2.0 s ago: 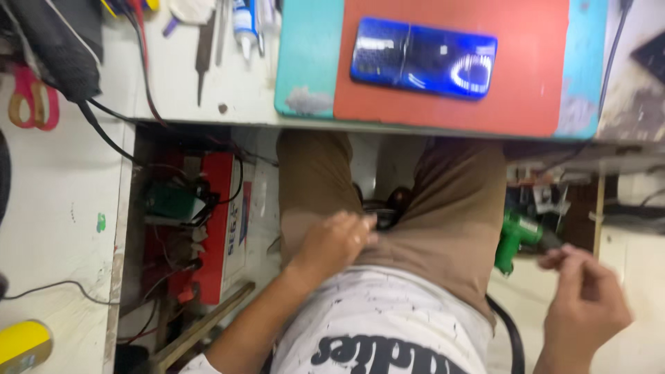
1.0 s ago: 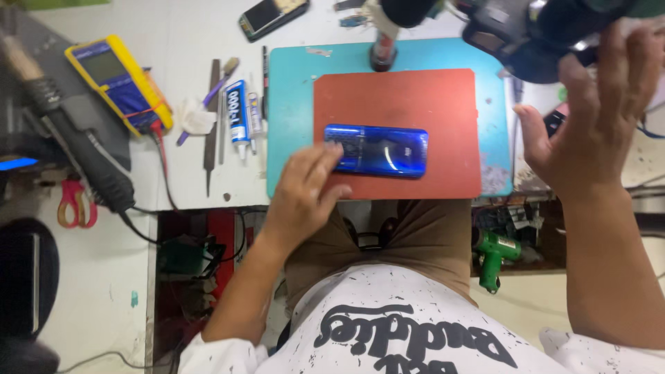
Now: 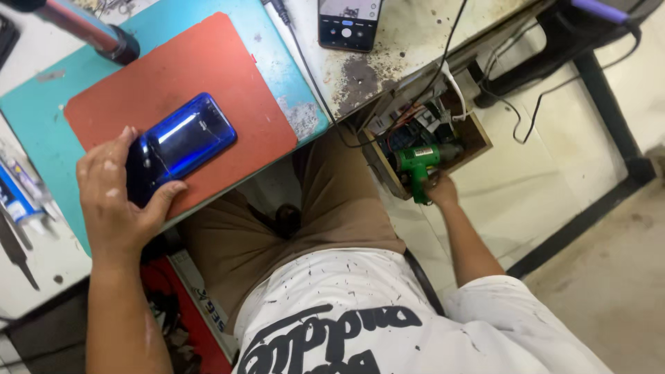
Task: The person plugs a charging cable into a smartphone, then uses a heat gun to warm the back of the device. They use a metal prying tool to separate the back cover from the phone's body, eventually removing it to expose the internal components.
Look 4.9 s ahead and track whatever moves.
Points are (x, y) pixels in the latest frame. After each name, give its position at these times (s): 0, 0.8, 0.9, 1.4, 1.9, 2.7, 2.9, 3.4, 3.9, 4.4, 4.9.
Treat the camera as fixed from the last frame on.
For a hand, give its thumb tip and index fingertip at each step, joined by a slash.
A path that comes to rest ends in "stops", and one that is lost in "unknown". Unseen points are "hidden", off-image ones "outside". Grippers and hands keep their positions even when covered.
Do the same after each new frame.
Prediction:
blue Redmi smartphone: (182, 148) (164, 143) (167, 142) (118, 129) (186, 173) (172, 160) (173, 161) (169, 163) (175, 160) (180, 162) (190, 165)
green heat gun: (422, 163) (425, 166) (419, 164) (398, 189) (395, 189) stops
left hand: (190, 182)/(131, 136) (169, 193)/(96, 148) (167, 193)/(106, 153) (83, 170)/(50, 159) (59, 158)/(114, 123) (30, 147)/(143, 111) (38, 144)/(148, 127) (38, 145)/(141, 137) (43, 140)/(150, 133) (82, 136)/(161, 142) (115, 142)/(171, 142)
right hand: (421, 175)/(436, 167) (427, 189)/(440, 178) (424, 189)/(436, 176) (401, 207)/(413, 196) stops

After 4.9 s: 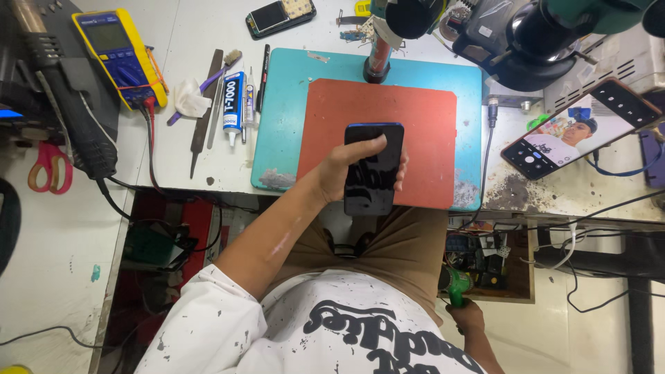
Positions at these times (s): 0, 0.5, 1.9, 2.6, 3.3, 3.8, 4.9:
blue Redmi smartphone: (372, 169) (371, 166) (366, 157) (345, 140) (363, 149) stops
green heat gun: (455, 283) (456, 282) (471, 280) (481, 278) stops
white charging cable: (569, 251) (569, 251) (569, 251) (562, 254) (585, 333) (531, 335) (534, 262)
left hand: (380, 134)/(401, 154) (377, 131)/(401, 147) (350, 115)/(399, 123) (333, 99)/(362, 112) (397, 177)/(372, 143) (394, 287)/(387, 279) (392, 269)/(374, 258)
right hand: (441, 300)/(452, 298) (441, 300)/(453, 297) (446, 297)/(470, 284) (464, 271)/(473, 274) (478, 331)/(449, 331) (650, 341)/(645, 362) (405, 294)/(411, 256)

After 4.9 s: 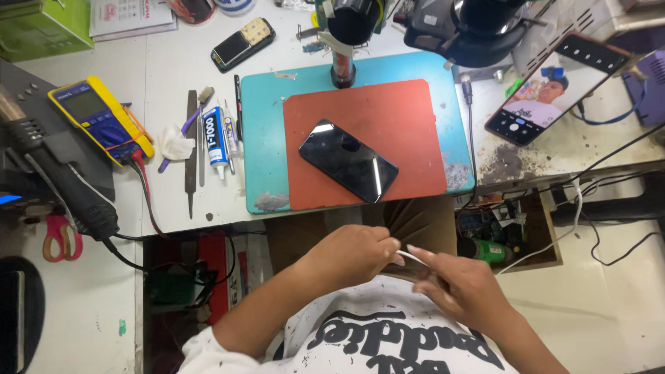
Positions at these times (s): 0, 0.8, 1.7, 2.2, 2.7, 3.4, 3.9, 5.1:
blue Redmi smartphone: (348, 160) (353, 173) (364, 189) (362, 188) (352, 191) (390, 174) (362, 157) (358, 154)
white charging cable: (414, 258) (476, 215) (425, 199) (419, 205) (416, 215) (431, 249) (396, 253) (398, 257)
left hand: (400, 264)/(381, 257) (359, 219)/(365, 141) (370, 233)/(382, 152) (375, 226)/(379, 153) (369, 234)/(384, 164) (374, 224)/(400, 154) (317, 138)/(388, 142) (315, 139)/(378, 135)
right hand: (418, 286)/(415, 249) (452, 202)/(458, 196) (417, 202)/(424, 187) (417, 206)/(422, 205) (409, 216)/(416, 216) (415, 222)/(399, 197) (380, 215)/(378, 205) (408, 241)/(400, 240)

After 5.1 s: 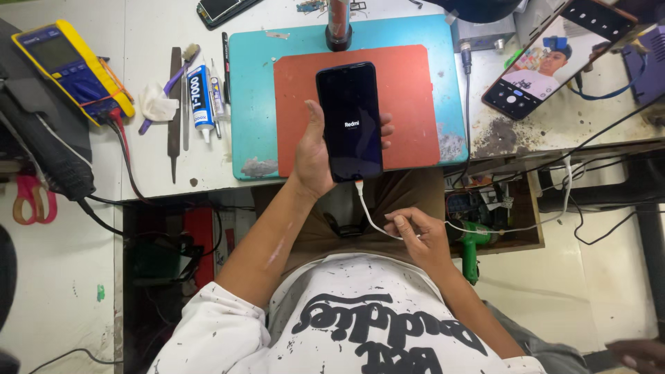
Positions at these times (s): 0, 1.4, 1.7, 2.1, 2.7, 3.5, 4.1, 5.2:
blue Redmi smartphone: (350, 123) (336, 102) (333, 107) (331, 112) (330, 107) (330, 110) stops
left hand: (306, 100)/(373, 102) (285, 74)/(356, 75) (283, 79)/(355, 80) (281, 80)/(357, 82) (279, 79)/(351, 78) (277, 85)/(352, 81) (283, 84)/(354, 78) (277, 90)/(348, 85)
right hand: (397, 218)/(390, 217) (409, 205)/(411, 202) (407, 207)/(410, 200) (409, 209)/(411, 202) (448, 196)/(434, 213) (407, 206)/(413, 217) (406, 207)/(413, 218) (405, 212)/(410, 219)

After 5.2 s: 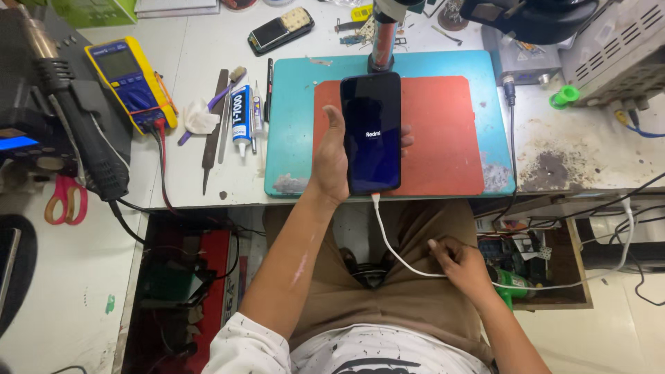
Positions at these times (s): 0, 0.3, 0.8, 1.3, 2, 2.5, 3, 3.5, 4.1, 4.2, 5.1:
white charging cable: (416, 271) (417, 271) (422, 272) (422, 272) (409, 267) (416, 271) (416, 272) (416, 270) (375, 254) (374, 251) (392, 256)
right hand: (432, 245)/(437, 254) (433, 243)/(439, 251) (431, 244)/(437, 253) (438, 242)/(445, 249) (435, 241)/(444, 250) (436, 244)/(443, 250) (433, 245)/(440, 252) (433, 244)/(439, 251) (394, 268)/(393, 255) stops

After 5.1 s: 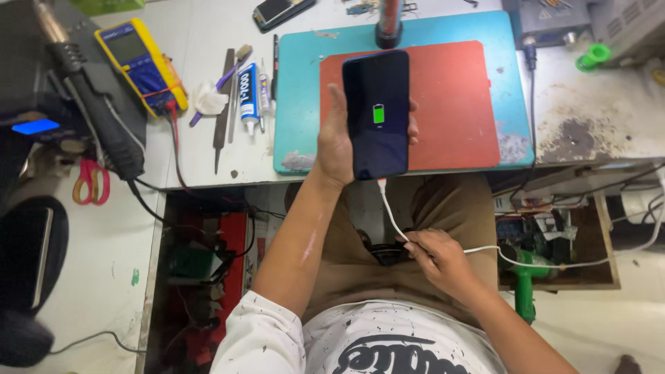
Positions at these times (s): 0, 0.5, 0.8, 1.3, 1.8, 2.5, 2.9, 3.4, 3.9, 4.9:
blue Redmi smartphone: (377, 114) (372, 112) (341, 94) (351, 116) (418, 114) (406, 132) (416, 139) (408, 136) (410, 132) (441, 129)
green heat gun: (526, 270) (526, 270) (526, 270) (526, 270) (526, 270) (526, 270) (526, 270) (526, 270) (526, 270) (552, 302)
white charging cable: (405, 238) (464, 252) (469, 285) (557, 262) (496, 243) (496, 243) (555, 267) (551, 257) (572, 222) (641, 192)
left hand: (325, 86)/(400, 89) (334, 93)/(392, 80) (314, 71)/(359, 69) (337, 90)/(358, 91) (394, 117)/(387, 90) (373, 162)/(368, 119) (390, 163)/(390, 116) (383, 143)/(379, 117) (387, 138)/(380, 117) (410, 167)/(406, 144)
right hand: (408, 247)/(405, 237) (388, 221)/(383, 216) (401, 263)/(403, 261) (549, 264)/(560, 249) (421, 154)/(436, 124) (560, 225)/(541, 206) (513, 285)/(528, 282) (481, 277)/(511, 274) (564, 243)/(593, 244) (534, 361)/(541, 340)

